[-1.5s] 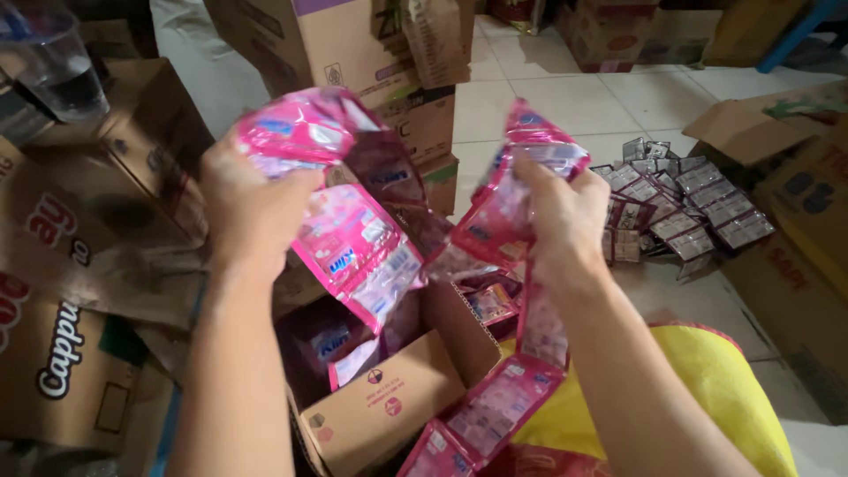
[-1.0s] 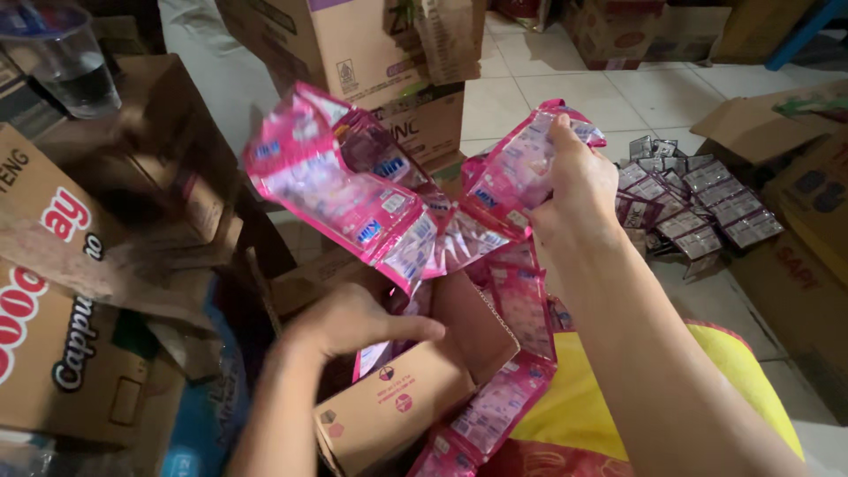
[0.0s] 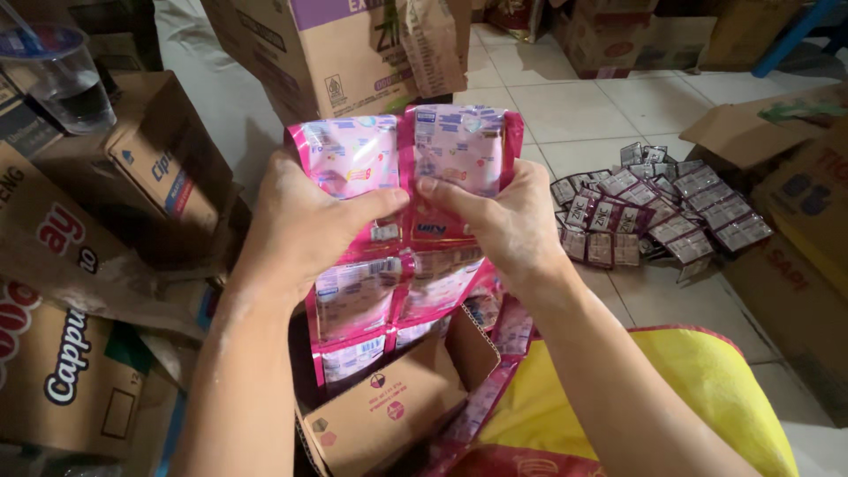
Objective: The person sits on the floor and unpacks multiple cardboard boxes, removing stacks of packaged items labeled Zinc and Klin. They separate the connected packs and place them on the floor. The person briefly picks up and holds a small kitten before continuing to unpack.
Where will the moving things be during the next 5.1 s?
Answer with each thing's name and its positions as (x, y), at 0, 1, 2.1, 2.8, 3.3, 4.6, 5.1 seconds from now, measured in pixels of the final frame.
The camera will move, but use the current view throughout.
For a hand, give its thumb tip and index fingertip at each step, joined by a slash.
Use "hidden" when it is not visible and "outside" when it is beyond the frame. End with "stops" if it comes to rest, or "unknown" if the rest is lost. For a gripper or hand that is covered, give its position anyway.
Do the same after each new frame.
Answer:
long strip of pink Klin sachets: (401, 225) (415, 252) (400, 237) (343, 263) (423, 254) (401, 256) (431, 242)
left hand: (397, 196)/(384, 161) (384, 276)/(400, 239) (397, 227)/(384, 186) (311, 199)/(287, 169) (399, 297)/(377, 234) (360, 211)/(345, 210) (422, 285)/(417, 213)
right hand: (424, 188)/(426, 171) (560, 145)/(524, 146) (431, 229)/(435, 209) (524, 192)/(532, 179) (535, 162)/(526, 154) (466, 208)/(461, 212) (526, 138)/(504, 145)

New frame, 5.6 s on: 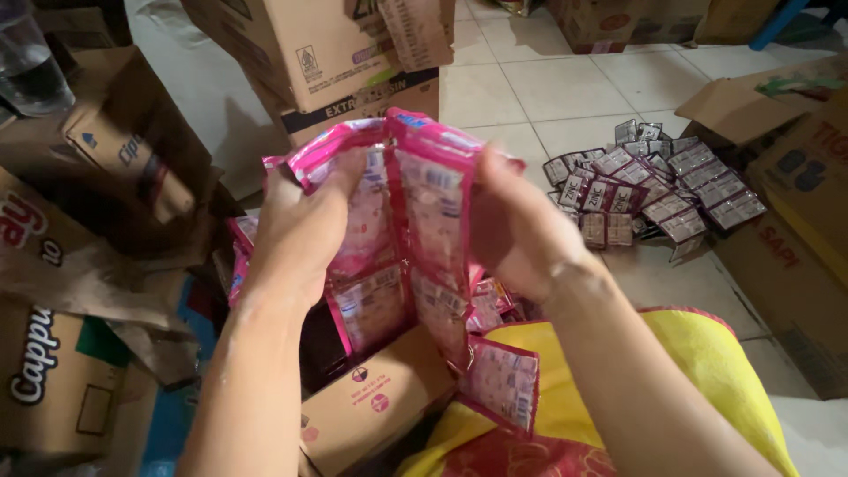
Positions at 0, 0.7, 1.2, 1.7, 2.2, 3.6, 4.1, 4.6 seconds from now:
long strip of pink Klin sachets: (395, 232) (412, 227) (405, 238) (335, 216) (409, 211) (248, 190) (331, 218) (397, 265)
left hand: (358, 154)/(365, 139) (403, 179)/(378, 159) (374, 182)/(362, 176) (261, 120)/(275, 123) (423, 250)/(429, 217) (274, 176)/(255, 145) (357, 199)/(345, 175) (440, 304)/(431, 293)
right hand: (499, 138)/(426, 144) (435, 181)/(432, 182) (458, 184)/(464, 160) (570, 139)/(554, 141) (572, 115)/(504, 131) (593, 179)/(596, 157) (502, 184)/(474, 203) (460, 208)/(451, 177)

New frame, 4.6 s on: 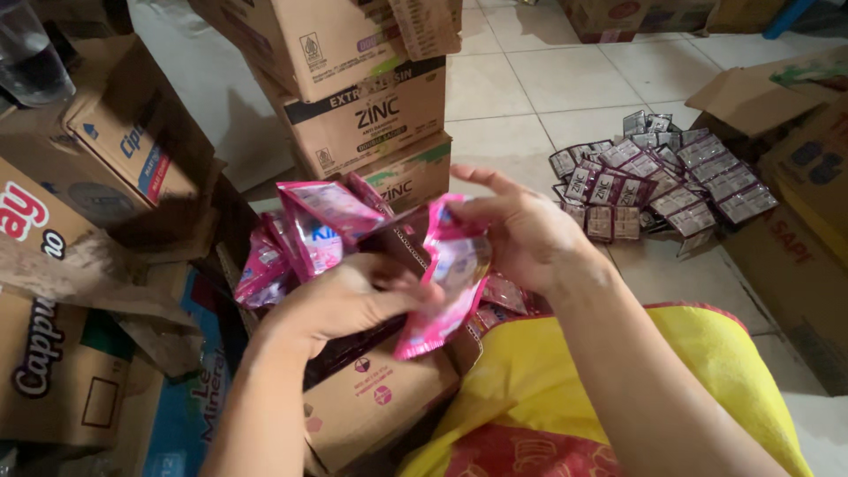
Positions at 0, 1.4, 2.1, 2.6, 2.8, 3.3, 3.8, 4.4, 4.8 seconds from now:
long strip of pink Klin sachets: (398, 258) (369, 207) (445, 256) (474, 269) stops
folded stack of pink Klin sachets: (351, 350) (351, 350) (351, 350) (351, 350) (351, 350) (351, 350) (365, 314) (361, 321) (358, 331)
open Klin cardboard box: (364, 358) (364, 358) (364, 358) (364, 358) (364, 358) (332, 320) (337, 324) (338, 308) (330, 319)
left hand: (440, 298)/(431, 287) (314, 149)/(307, 115) (313, 132)/(317, 125) (315, 259)/(323, 263) (341, 283)/(339, 279) (295, 254)/(293, 238) (346, 306)/(335, 296) (350, 332)/(344, 329) (351, 331)/(344, 323)
right hand: (461, 202)/(452, 170) (390, 272)/(465, 141) (473, 242)/(476, 228) (419, 222)/(417, 196) (330, 284)/(314, 268) (356, 352)/(361, 343) (402, 380)/(374, 332) (393, 401)/(355, 327) (392, 426)/(369, 356)

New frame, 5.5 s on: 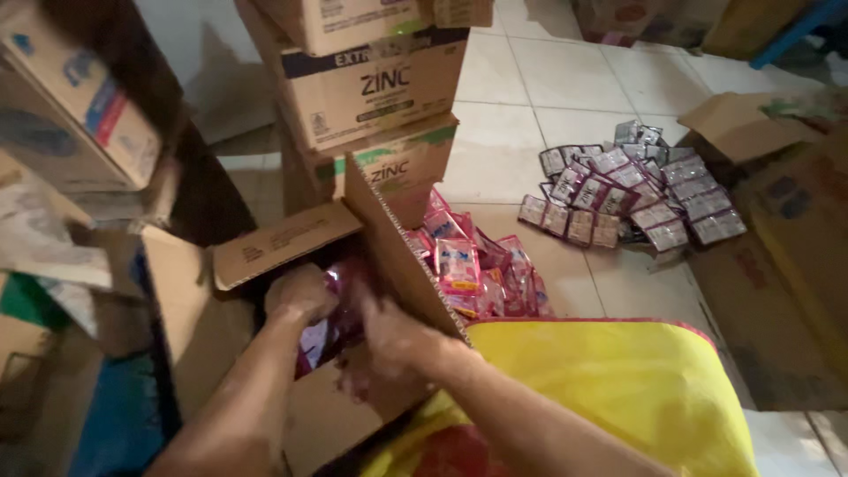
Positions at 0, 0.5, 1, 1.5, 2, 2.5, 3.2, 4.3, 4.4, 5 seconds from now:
folded stack of pink Klin sachets: (331, 318) (346, 267) (520, 227) (628, 433) outside outside outside outside outside outside
open Klin cardboard box: (305, 331) (324, 316) stops
left hand: (324, 301)/(323, 296) (328, 263)/(331, 241) (580, 142)/(545, 128) (629, 360)/(599, 329) (625, 435)/(597, 410) outside/(652, 460) outside/(656, 463) outside outside outside
right hand: (366, 369)/(368, 278) (340, 288)/(379, 203) (666, 167)/(645, 85) (678, 394)/(663, 370) outside/(671, 423) outside/(730, 476) outside outside outside outside

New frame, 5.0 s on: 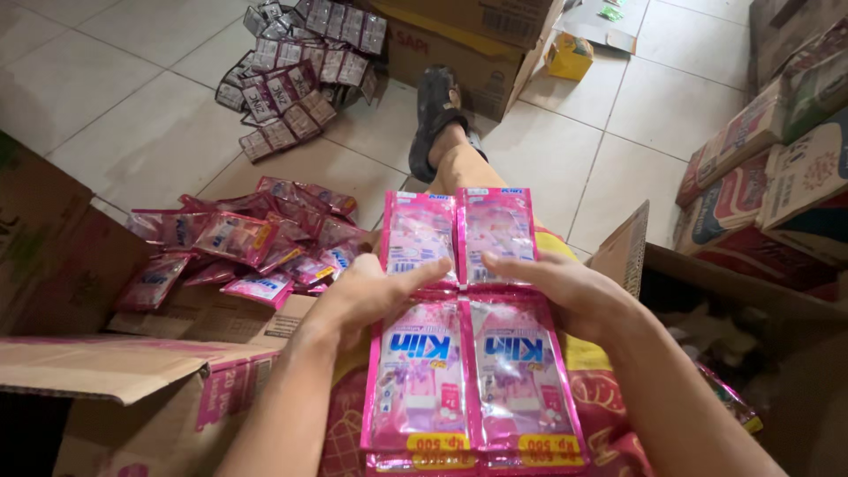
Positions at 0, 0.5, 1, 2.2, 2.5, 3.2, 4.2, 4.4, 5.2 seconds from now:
folded stack of pink Klin sachets: (464, 318) (474, 308) (472, 268) (356, 214) (289, 200) (228, 305) (203, 301) stops
green and pink sachet strip: (726, 397) (726, 397) (726, 397) (726, 397) (726, 397) (726, 397) (726, 397) (726, 397) (669, 409)
left hand: (443, 265)/(431, 272) (461, 301)/(466, 286) (442, 250)/(445, 238) (326, 143)/(306, 122) (272, 119)/(265, 94) (160, 244)/(117, 238) (623, 102)/(606, 70) (718, 205)/(704, 174) (675, 324)/(672, 302)
right hand: (491, 260)/(480, 265) (488, 299)/(479, 278) (499, 251)/(499, 229) (502, 147)/(498, 146) (464, 128)/(463, 138) (214, 283)/(234, 253) (689, 128)/(699, 111) (706, 260)/(722, 253) (679, 383)/(661, 391)

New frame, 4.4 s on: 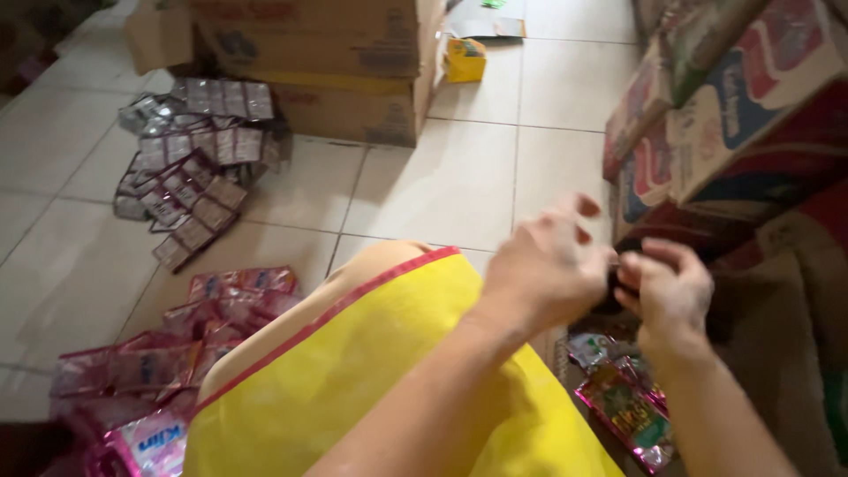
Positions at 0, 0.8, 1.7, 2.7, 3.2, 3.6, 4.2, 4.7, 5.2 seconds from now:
green and pink sachet strip: (625, 411) (654, 399) (670, 280) outside outside outside outside outside hidden
left hand: (606, 249)/(587, 211) (620, 346)/(612, 319) (618, 350)/(606, 295) (176, 281)/(75, 247) outside outside outside outside (88, 391)/(91, 379)
right hand: (633, 262)/(647, 248) (657, 364)/(644, 374) (677, 263)/(660, 278) outside outside outside outside outside (72, 386)/(77, 377)

